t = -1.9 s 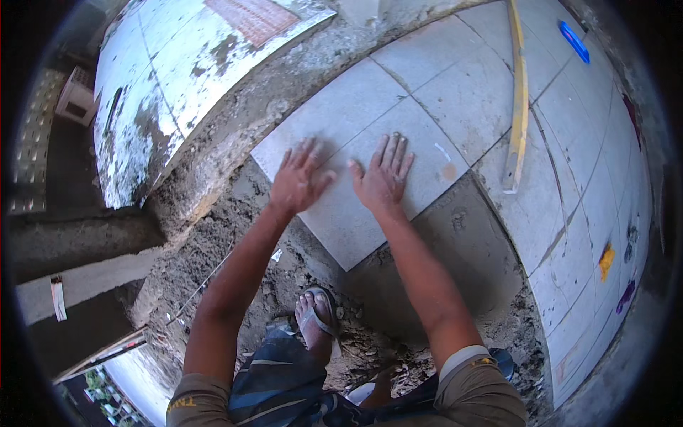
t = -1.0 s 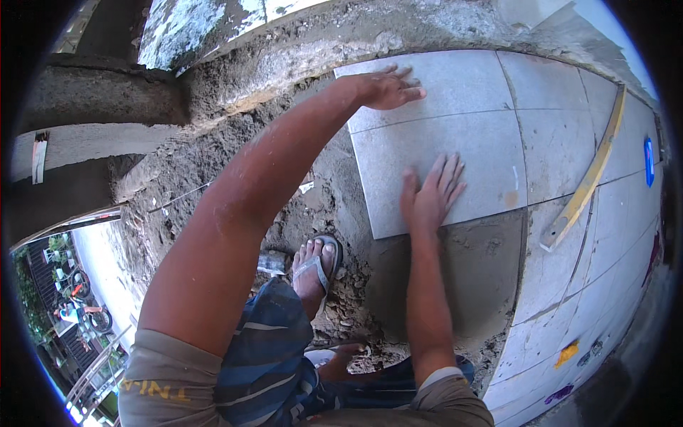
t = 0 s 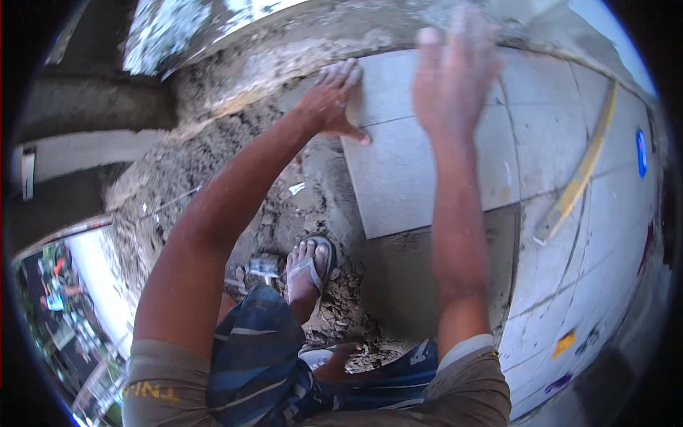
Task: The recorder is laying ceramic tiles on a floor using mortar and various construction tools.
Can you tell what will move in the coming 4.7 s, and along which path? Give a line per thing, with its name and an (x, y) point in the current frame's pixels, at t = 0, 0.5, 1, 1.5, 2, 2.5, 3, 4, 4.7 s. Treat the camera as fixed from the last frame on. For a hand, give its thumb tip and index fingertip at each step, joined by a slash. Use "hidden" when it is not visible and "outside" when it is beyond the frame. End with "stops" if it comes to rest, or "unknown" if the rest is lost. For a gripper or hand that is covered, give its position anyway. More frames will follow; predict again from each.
long yellow spirit level: (590, 158) (590, 158) (590, 158) (590, 158) (590, 158) (583, 150) (521, 94) (468, 68) (480, 72)
left hand: (366, 140)/(354, 62) (358, 143)/(347, 66) (359, 142)/(348, 64) (365, 144)/(357, 64) (325, 145)/(316, 123) (273, 132)/(262, 119) (327, 157)/(320, 138) (345, 106)/(338, 91) (342, 165)/(343, 125)
right hand: (418, 35)/(460, 5) (380, 58)/(417, 26) (374, 59)/(410, 26) (451, 129)/(482, 112) (514, 187)/(542, 191) (531, 200)/(531, 205) (402, 102)/(449, 121) (405, 297)/(414, 284) (397, 314)/(407, 301)

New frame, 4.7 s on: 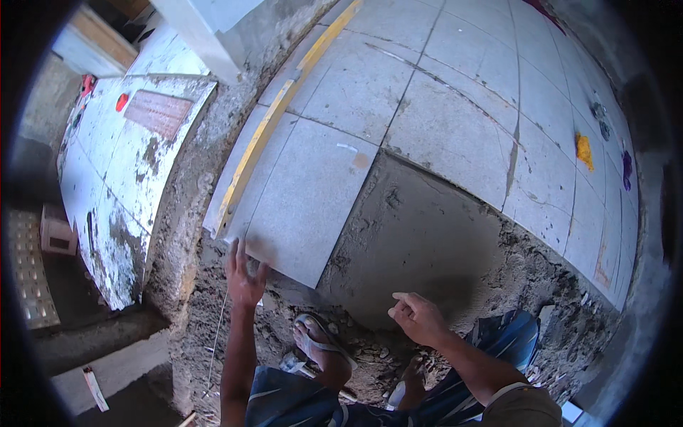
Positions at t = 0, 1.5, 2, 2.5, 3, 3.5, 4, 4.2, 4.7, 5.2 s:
long yellow spirit level: (280, 102) (280, 102) (280, 102) (280, 102) (307, 110) (286, 126) (286, 126) (286, 126) (266, 117) (250, 134)
left hand: (264, 261)/(240, 240) (276, 246)/(245, 224) (248, 225)/(211, 206) (245, 230)/(213, 215) (302, 218)/(284, 199) (256, 234)/(218, 219) (263, 229)/(222, 214) (243, 218)/(218, 207) (229, 218)/(228, 216) (269, 238)/(231, 222)
right hand: (391, 313)/(396, 297) (246, 190)/(258, 201) (247, 171)/(255, 178) (242, 171)/(252, 185) (218, 160)/(230, 174) (195, 188)/(208, 197) (212, 196)/(224, 206) (304, 186)/(316, 191) (327, 232)/(340, 199) (270, 201)/(272, 161)

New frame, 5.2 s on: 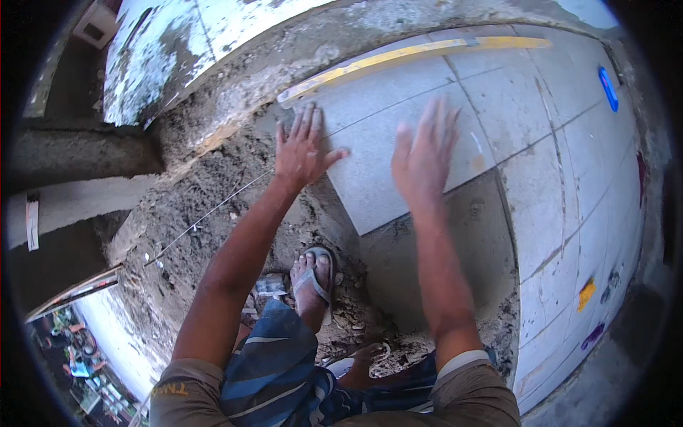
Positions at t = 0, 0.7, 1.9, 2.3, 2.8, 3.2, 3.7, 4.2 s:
right hand: (400, 129)/(436, 99) (359, 122)/(385, 90) (401, 86)/(436, 71) (376, 134)/(414, 109) (390, 135)/(433, 111) (416, 106)/(459, 92) (403, 113)/(441, 99) (391, 123)/(429, 107)

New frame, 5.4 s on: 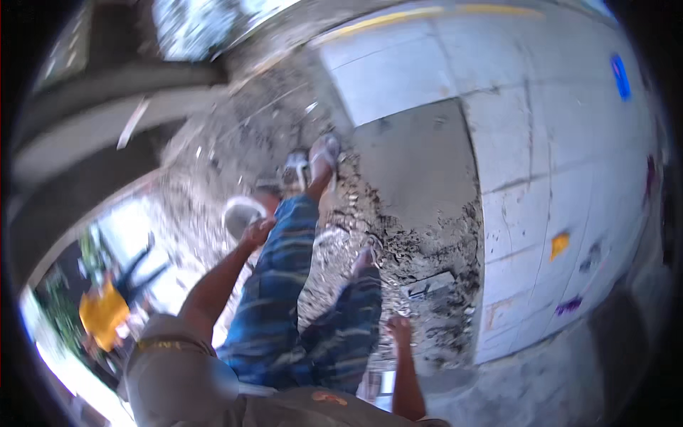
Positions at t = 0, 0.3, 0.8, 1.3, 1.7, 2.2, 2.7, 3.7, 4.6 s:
left hand: (265, 232)/(266, 226) (287, 283)/(295, 281) (322, 341)/(309, 335) (325, 360)/(318, 348) (319, 364)/(311, 350) (318, 370)/(308, 358) (324, 375)/(319, 363) (315, 379)/(311, 374) (304, 376)/(304, 366)
right hand: (381, 315)/(381, 313) (373, 317)/(375, 318) (388, 315)/(395, 312) (374, 318)/(388, 314) (356, 348)/(372, 342) (363, 363)/(372, 357) (365, 352)/(373, 342) (350, 372)/(360, 363) (409, 302)/(416, 305)

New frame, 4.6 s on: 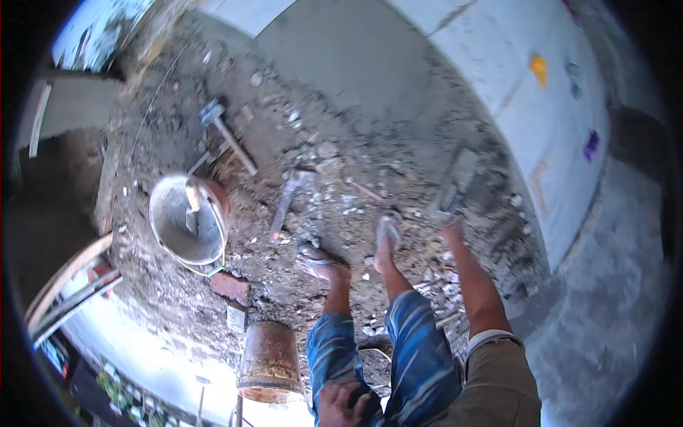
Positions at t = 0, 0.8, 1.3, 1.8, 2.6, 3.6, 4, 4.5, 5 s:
rectangular plastering trowel: (454, 187) (358, 135) (279, 35) (273, 37) (287, 27) (283, 35) (278, 36) (284, 26) (293, 33)
left hand: (372, 399)/(362, 385) (306, 348)/(292, 341) (240, 188)/(233, 185) (252, 166)/(242, 156) (253, 167)/(245, 159) (253, 167)/(244, 159) (253, 166)/(243, 159) (247, 165)/(237, 157) (265, 155)/(255, 146)
right hand: (437, 222)/(445, 221) (353, 131)/(352, 138) (257, 35)/(260, 42) (250, 32)/(254, 40) (257, 36)/(264, 34) (262, 30)/(265, 34) (252, 35)/(259, 39) (265, 35)/(269, 30) (268, 29)/(284, 30)

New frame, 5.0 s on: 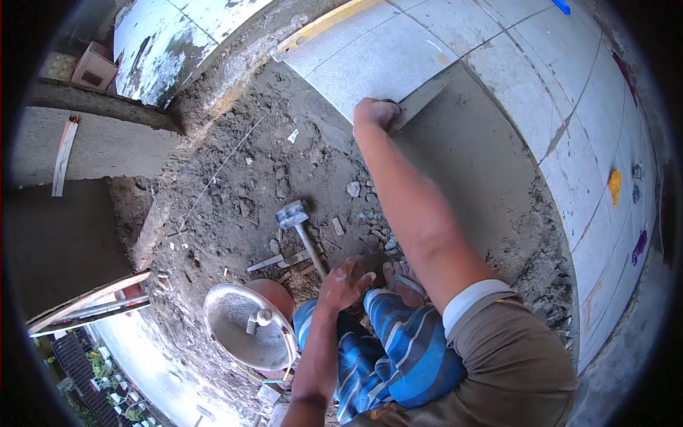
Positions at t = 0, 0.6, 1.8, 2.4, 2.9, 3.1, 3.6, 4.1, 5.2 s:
rectangular plastering trowel: (406, 109) (373, 114) (396, 122) (454, 172) (433, 114) (455, 141) (490, 193) (426, 197) (467, 173)
left hand: (375, 278)/(361, 259) (362, 278)/(349, 260) (356, 283)/(340, 265) (359, 281)/(347, 263) (357, 279)/(345, 261) (359, 278)/(348, 261) (363, 293)/(354, 272) (360, 291)/(351, 271) (370, 298)/(363, 275)
right hand: (375, 100)/(395, 104) (361, 115)/(369, 111) (376, 108)/(379, 122) (445, 153)/(444, 164) (421, 99)/(420, 111) (450, 126)/(448, 137) (499, 191)/(493, 201) (427, 199)/(436, 199) (459, 177)/(469, 175)

